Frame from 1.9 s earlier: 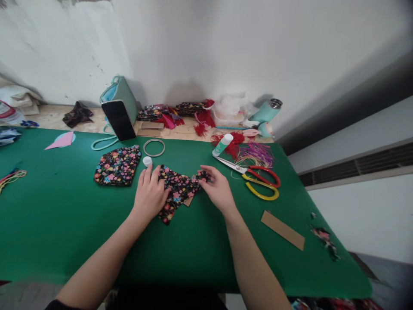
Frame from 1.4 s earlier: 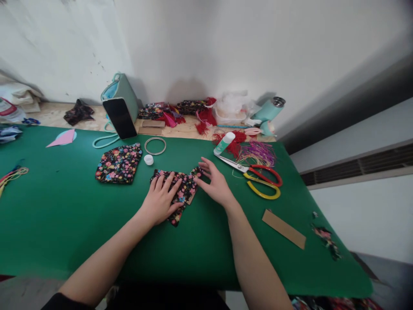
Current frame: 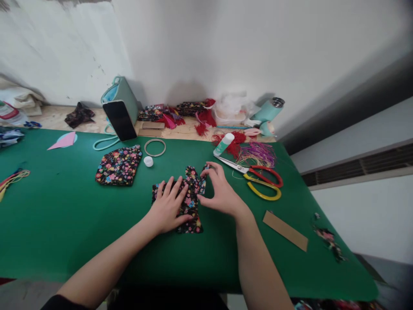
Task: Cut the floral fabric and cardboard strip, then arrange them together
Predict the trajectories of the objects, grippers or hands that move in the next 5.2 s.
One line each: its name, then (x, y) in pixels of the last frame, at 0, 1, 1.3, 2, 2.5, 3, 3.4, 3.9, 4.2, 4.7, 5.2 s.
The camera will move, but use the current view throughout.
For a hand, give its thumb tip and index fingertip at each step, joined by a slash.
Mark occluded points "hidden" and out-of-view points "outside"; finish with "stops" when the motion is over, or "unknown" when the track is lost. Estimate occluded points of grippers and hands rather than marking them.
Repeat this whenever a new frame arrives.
right hand: (198, 195)/(200, 178) (192, 207)/(188, 175) (192, 210)/(187, 176) (192, 207)/(188, 175) (193, 210)/(185, 175) (193, 209)/(185, 175) (193, 207)/(187, 171) (191, 204)/(189, 167) stops

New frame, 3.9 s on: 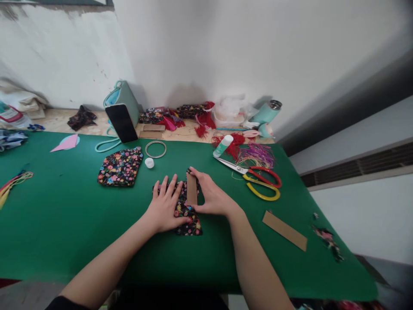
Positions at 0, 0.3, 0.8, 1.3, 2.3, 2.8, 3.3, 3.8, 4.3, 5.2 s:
right hand: (192, 205)/(189, 168) (192, 204)/(190, 167) (193, 203)/(191, 167) (193, 203)/(191, 167) (192, 196)/(191, 168) (192, 203)/(188, 171) (193, 204)/(188, 171) (191, 203)/(189, 168) (191, 203)/(190, 166) (190, 200)/(195, 162)

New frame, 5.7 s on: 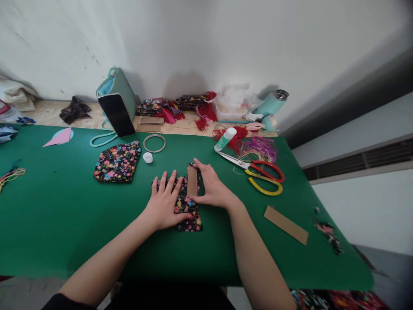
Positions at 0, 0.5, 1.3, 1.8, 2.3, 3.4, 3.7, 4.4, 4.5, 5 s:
short brown cardboard strip: (192, 181) (192, 179) (193, 179) (193, 179) (193, 180) (195, 178) (204, 168) stops
right hand: (192, 196)/(193, 158) (192, 194)/(194, 157) (192, 193)/(195, 156) (192, 191)/(201, 153) (191, 195)/(197, 155) (194, 192)/(200, 153) (197, 179)/(223, 144) (200, 178)/(230, 142) stops

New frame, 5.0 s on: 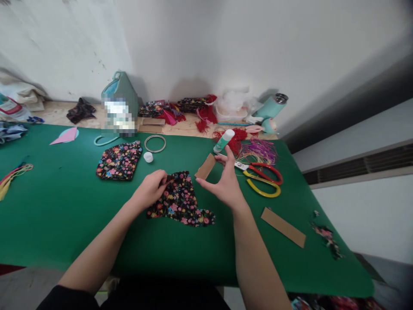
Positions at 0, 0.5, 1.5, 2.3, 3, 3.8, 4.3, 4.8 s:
short brown cardboard strip: (205, 168) (204, 169) (199, 176) (188, 187) (186, 187) (189, 188) stops
left hand: (167, 181)/(164, 185) (168, 179)/(170, 170) (187, 202)/(185, 172) unknown
right hand: (197, 178)/(227, 144) (197, 180)/(223, 145) (193, 189)/(209, 150) (187, 203)/(185, 163) (187, 203)/(186, 162) (187, 204)/(186, 163) (191, 206)/(185, 167) (191, 206)/(185, 168)

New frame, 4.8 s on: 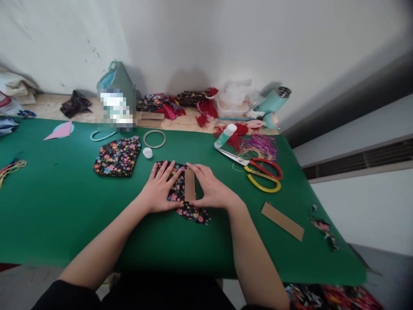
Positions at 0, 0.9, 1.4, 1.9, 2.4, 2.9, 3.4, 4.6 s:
short brown cardboard strip: (190, 185) (187, 183) (188, 182) (188, 182) (187, 182) (188, 182) (187, 182) (199, 176)
right hand: (192, 202)/(185, 164) (189, 198)/(187, 159) (190, 197)/(188, 158) (189, 193)/(191, 157) (187, 197)/(185, 163) (189, 198)/(184, 163) (189, 197)/(187, 159) (198, 193)/(202, 153)

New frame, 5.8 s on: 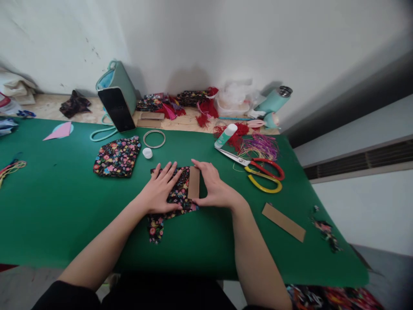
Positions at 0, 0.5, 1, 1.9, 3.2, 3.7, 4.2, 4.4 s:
irregular black floral fabric piece: (176, 193) (173, 192) (175, 192) (178, 180) (171, 175) stops
short brown cardboard strip: (194, 183) (198, 177) (198, 176) (198, 178) (186, 181) stops
left hand: (182, 207)/(182, 170) (196, 209)/(185, 179) (186, 203)/(191, 178) (187, 191)/(180, 168) (174, 185)/(180, 166) (173, 181)/(175, 164) (175, 185)/(176, 164) (174, 185)/(176, 165)
right hand: (194, 198)/(190, 160) (196, 192)/(203, 150) (196, 192)/(204, 150) (196, 193)/(205, 150) (186, 196)/(182, 160) stops

